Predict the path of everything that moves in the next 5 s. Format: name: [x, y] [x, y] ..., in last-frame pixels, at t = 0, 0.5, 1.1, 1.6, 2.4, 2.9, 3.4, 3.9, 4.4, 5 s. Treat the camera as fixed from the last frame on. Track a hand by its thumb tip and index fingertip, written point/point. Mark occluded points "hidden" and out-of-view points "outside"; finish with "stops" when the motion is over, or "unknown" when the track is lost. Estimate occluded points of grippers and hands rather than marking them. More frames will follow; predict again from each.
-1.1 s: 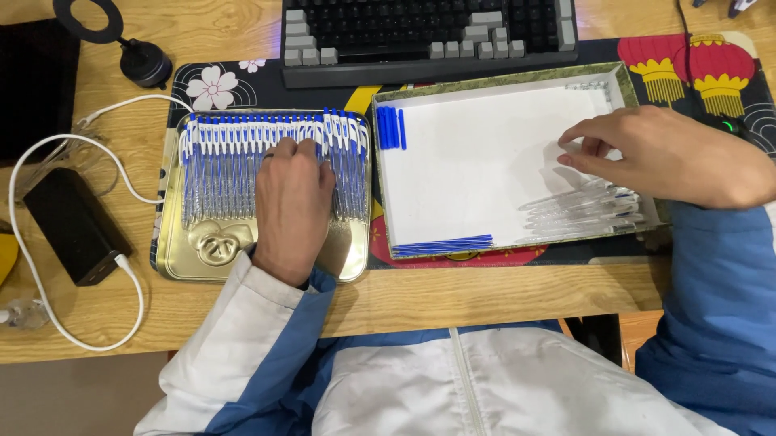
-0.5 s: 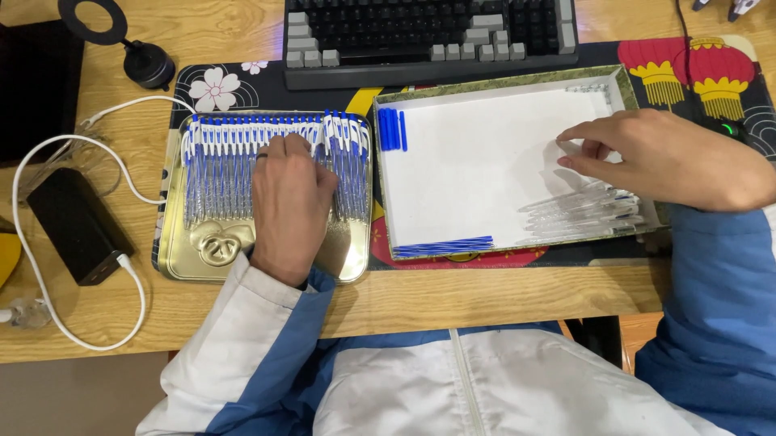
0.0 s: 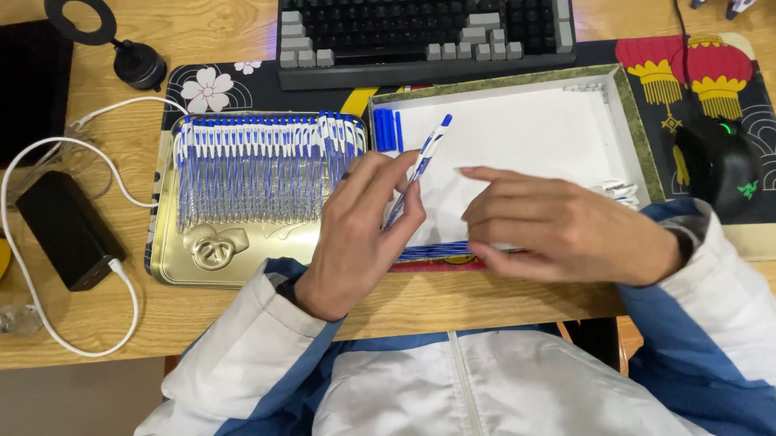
clear pen barrel with white clip: [416, 173] [425, 179] [444, 197] [434, 200] [424, 192] [414, 187] [413, 184] [387, 175] [405, 174] [406, 177]
blue pen plunger cap: [446, 121] [456, 127] [483, 157] [480, 158] [477, 159] [407, 125] [388, 127] [397, 129] stops
left hand: [415, 182]/[420, 158] [419, 187]/[430, 158] [437, 210]/[449, 178] [393, 201]/[448, 183] [411, 209]/[431, 174] [399, 199]/[417, 169] [396, 195]/[414, 171] [372, 184]/[394, 161] [392, 185]/[408, 166] [393, 189]/[409, 167]
right hand: [466, 255]/[478, 250] [439, 251]/[454, 250] [481, 160]/[477, 138] [509, 196]/[481, 183] [484, 175]/[482, 158] [430, 171]/[406, 150] [424, 188]/[394, 143] [444, 188]/[421, 147] [436, 186]/[404, 145] [430, 190]/[400, 144]

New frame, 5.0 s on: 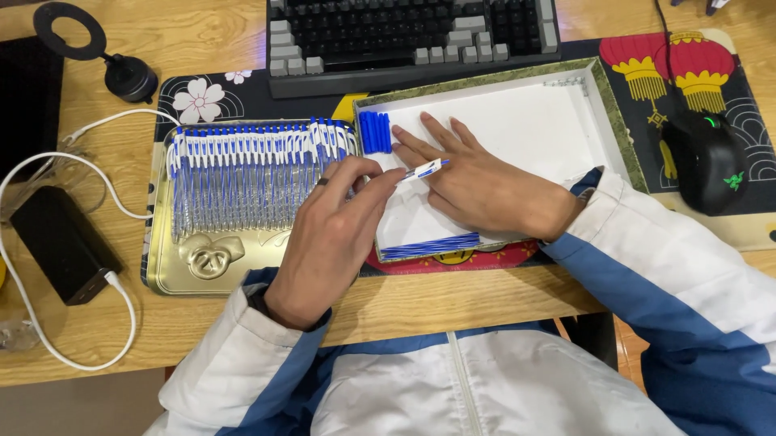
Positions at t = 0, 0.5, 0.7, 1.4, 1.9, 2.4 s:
clear pen barrel with white clip: [399, 179] [394, 176] [390, 170] [363, 150] [373, 155] [383, 163]
thin blue ink refill: hidden [404, 172] [401, 165] [464, 121] [423, 227] [427, 240]
left hand: [387, 191]/[402, 169] [382, 187]/[397, 165] [377, 185]/[392, 161] [348, 167]/[356, 137] [358, 171]/[371, 140] [370, 177]/[381, 147]
right hand: [425, 191]/[393, 147] [438, 178]/[416, 126] [424, 183]/[409, 139] [476, 101]/[461, 121] [432, 240]/[407, 221] [432, 259]/[407, 245]

